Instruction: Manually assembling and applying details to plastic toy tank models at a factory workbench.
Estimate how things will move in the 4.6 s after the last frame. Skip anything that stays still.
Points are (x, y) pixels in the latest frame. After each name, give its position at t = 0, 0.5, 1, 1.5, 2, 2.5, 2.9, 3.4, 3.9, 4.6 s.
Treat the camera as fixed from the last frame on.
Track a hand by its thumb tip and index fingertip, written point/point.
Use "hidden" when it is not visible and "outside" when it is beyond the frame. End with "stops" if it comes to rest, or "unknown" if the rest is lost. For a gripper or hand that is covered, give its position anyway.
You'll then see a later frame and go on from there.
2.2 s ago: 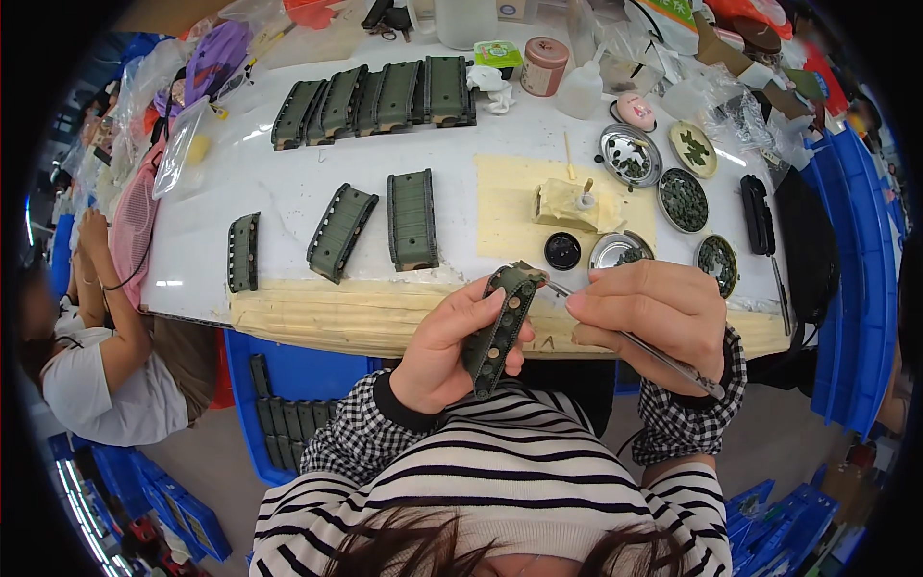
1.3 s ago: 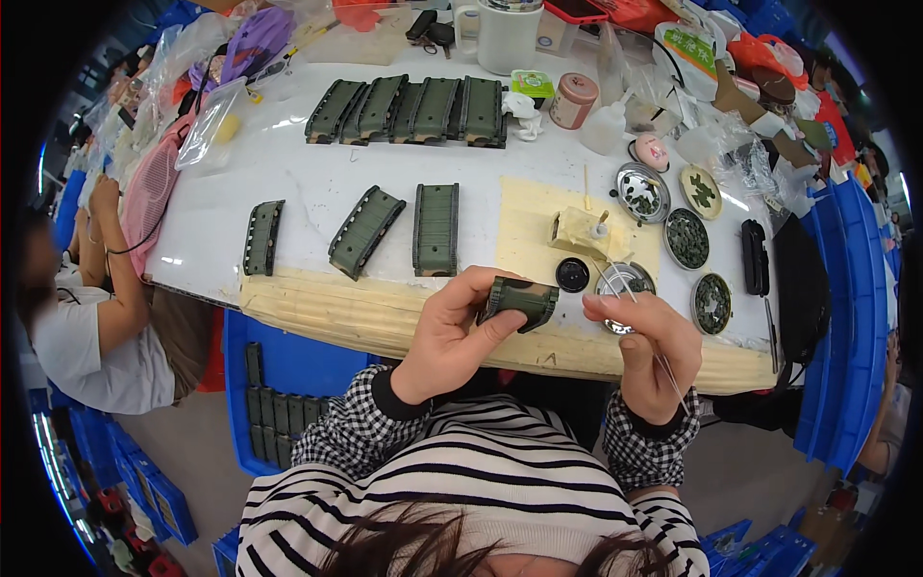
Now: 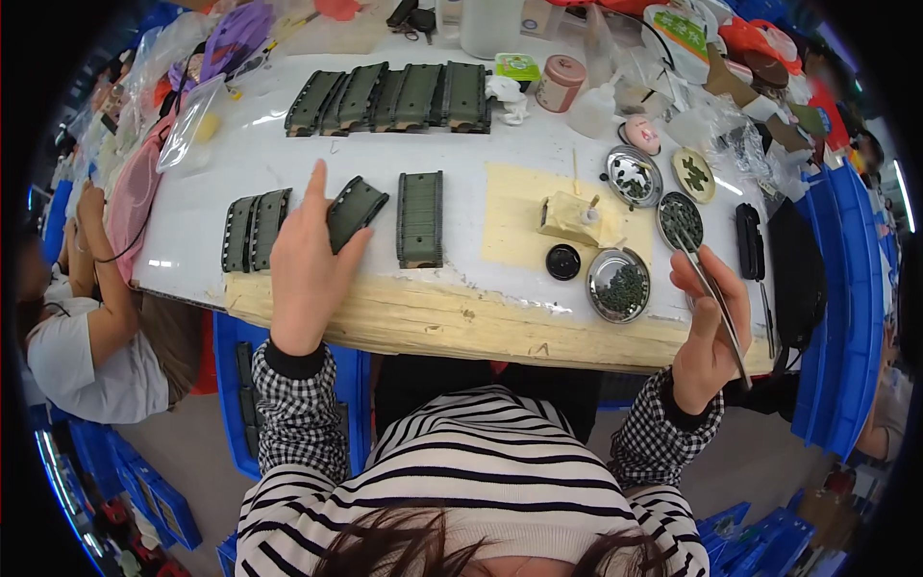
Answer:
green camouflage toy tank hull: (350, 213) (472, 289) (504, 302) (545, 333) (534, 320) (524, 312) (524, 313) (515, 302) (486, 298) (484, 286)
metal tweezers: (711, 300) (677, 290) (680, 281) (687, 314) (653, 322) (648, 313) (647, 313) (664, 298) (631, 281) (635, 358)
left hand: (358, 231)/(322, 162) (460, 267)/(481, 254) (504, 287)/(484, 218) (540, 298)/(559, 317) (531, 293)/(543, 316) (533, 311)/(536, 321) (534, 310)/(537, 320) (523, 305)/(509, 235) (500, 304)/(493, 250) (485, 273)/(488, 242)
right hand: (705, 290)/(707, 251) (650, 274)/(648, 271) (658, 263)/(654, 266) (664, 296)/(639, 289) (623, 312)/(588, 305) (625, 297)/(584, 304) (626, 297)/(584, 305) (648, 281)/(608, 281) (598, 263)/(587, 260) (599, 354)/(580, 324)

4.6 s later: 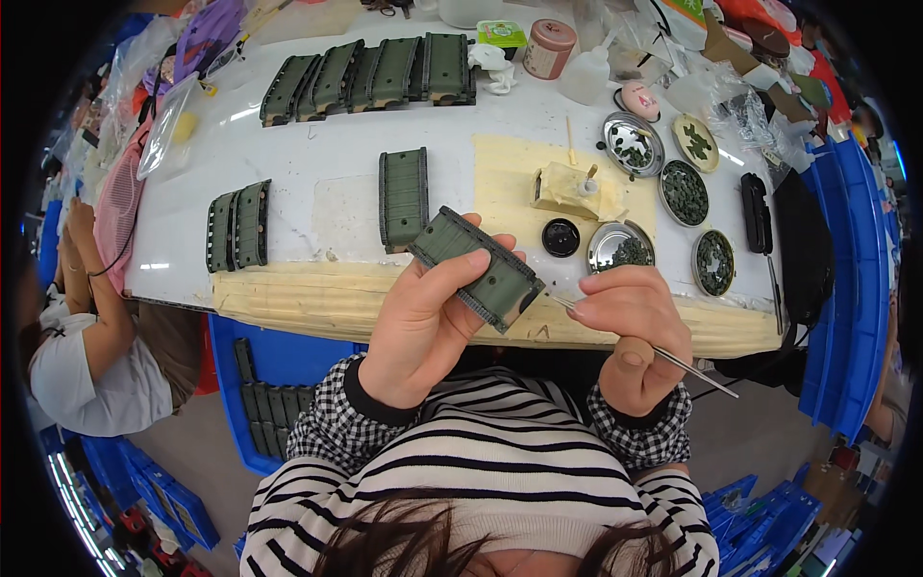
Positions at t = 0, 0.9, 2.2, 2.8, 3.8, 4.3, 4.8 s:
metal tweezers: (643, 345) (638, 338) (617, 364) (617, 364) (612, 367) (605, 373) (600, 369)
right hand: (605, 341)/(583, 308) (585, 327)/(569, 302) (561, 360)/(564, 316) (562, 363)/(564, 312) (557, 374)/(566, 316) (566, 362)/(558, 316) (548, 366)/(557, 319)

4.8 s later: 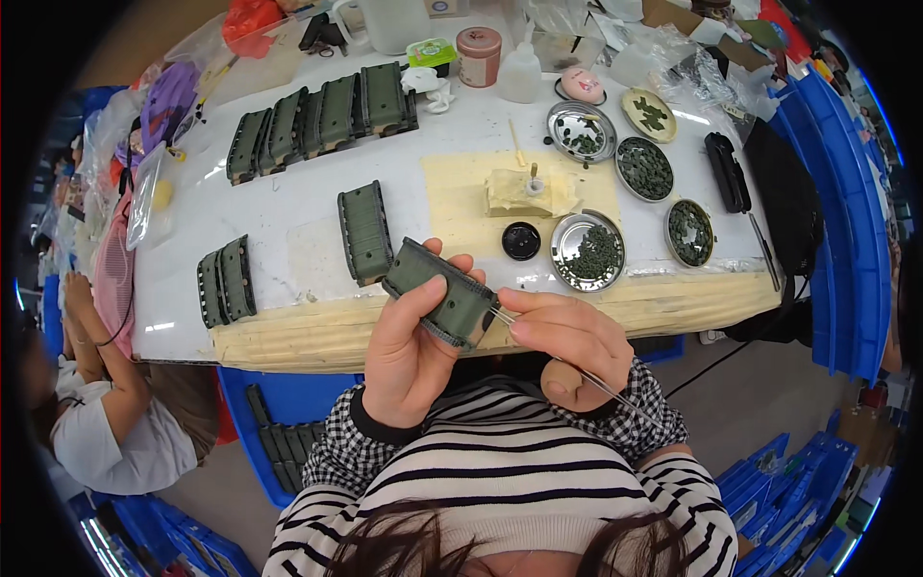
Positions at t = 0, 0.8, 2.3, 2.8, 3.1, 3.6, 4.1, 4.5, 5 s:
green camouflage toy tank hull: (440, 293) (444, 292) (452, 288) (500, 312) (516, 335) (500, 321) (500, 323) (499, 321) (431, 266)
metal tweezers: (571, 365) (572, 366) (644, 246) (645, 261) (593, 272) (575, 382) (572, 385) (570, 348) (593, 249)
left hand: (432, 283)/(435, 244) (438, 283)/(436, 243) (453, 293)/(450, 238) (481, 287)/(510, 290) (486, 287)/(509, 324) (480, 284)/(502, 304) (479, 286)/(501, 305) (480, 295)/(509, 293) (406, 272)/(390, 210)
right hand: (521, 370)/(515, 324) (527, 354)/(519, 317) (606, 235)/(603, 233) (630, 251)/(586, 258) (572, 272)/(533, 294) (524, 371)/(513, 327) (527, 362)/(510, 327) (542, 343)/(527, 312) (549, 238)/(539, 237)

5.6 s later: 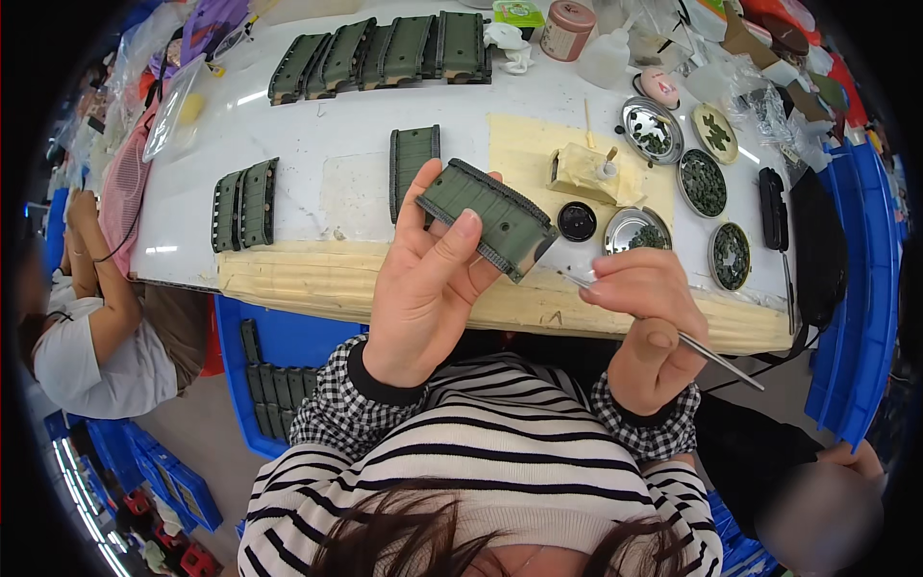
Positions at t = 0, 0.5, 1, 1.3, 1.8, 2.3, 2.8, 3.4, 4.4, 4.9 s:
green camouflage toy tank hull: (486, 219) (492, 222) (491, 222) (492, 221) (494, 223) (506, 229) (510, 218) (525, 236) stops
metal tweezers: (660, 327) (634, 328) (633, 325) (633, 322) (622, 347) (652, 359) (647, 378) (631, 390) (607, 389) (608, 381)
left hand: (461, 209)/(450, 162) (472, 214)/(458, 164) (473, 216)/(459, 166) (472, 213)/(460, 167) (472, 216)/(460, 164) (464, 209)/(475, 165) (434, 171)/(504, 199) (445, 185)/(513, 190) (449, 194)/(506, 180) (450, 192)/(502, 181)
right hand: (628, 313)/(600, 285) (577, 308)/(562, 284) (574, 311)/(561, 281) (571, 309)/(561, 281) (556, 330)/(554, 292) (598, 366)/(594, 315) (593, 401)/(601, 326) (565, 392)/(569, 333) (553, 372)/(564, 322) (557, 364)/(562, 313)

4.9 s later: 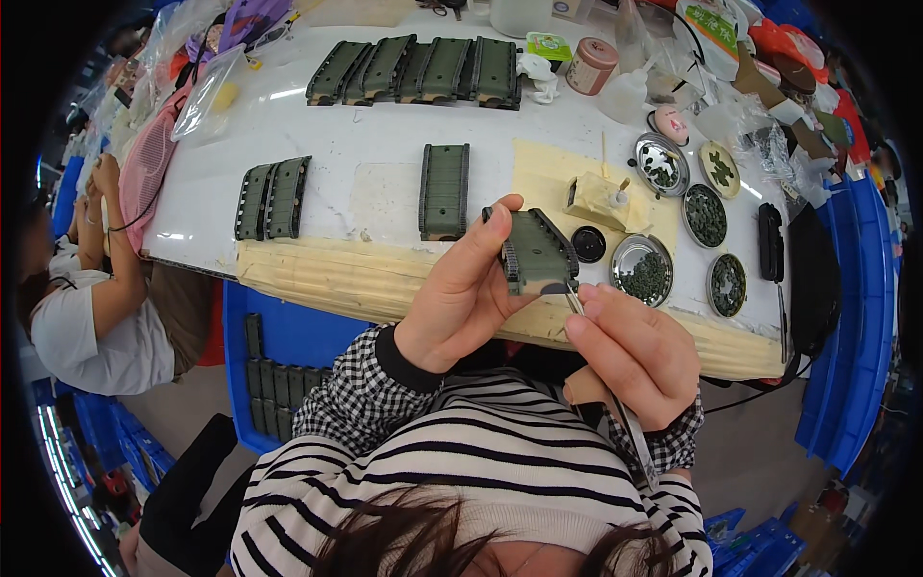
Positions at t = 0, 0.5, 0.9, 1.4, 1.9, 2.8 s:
green camouflage toy tank hull: (537, 251) (541, 221) (537, 211) (543, 235) (539, 245) (534, 244)
metal tweezers: (613, 384) (694, 361) (662, 334) (672, 333) (647, 369) (636, 369)
left hand: (478, 206)/(524, 202) (483, 178)/(544, 204) (482, 170)/(544, 201) (485, 201)/(517, 186) (517, 239)/(515, 179) (513, 240)/(511, 179)
right hand: (567, 367)/(575, 320) (631, 374)/(661, 307) (608, 317)/(619, 272) (609, 318)/(641, 261) (586, 374)/(606, 304) (572, 365)/(594, 300)

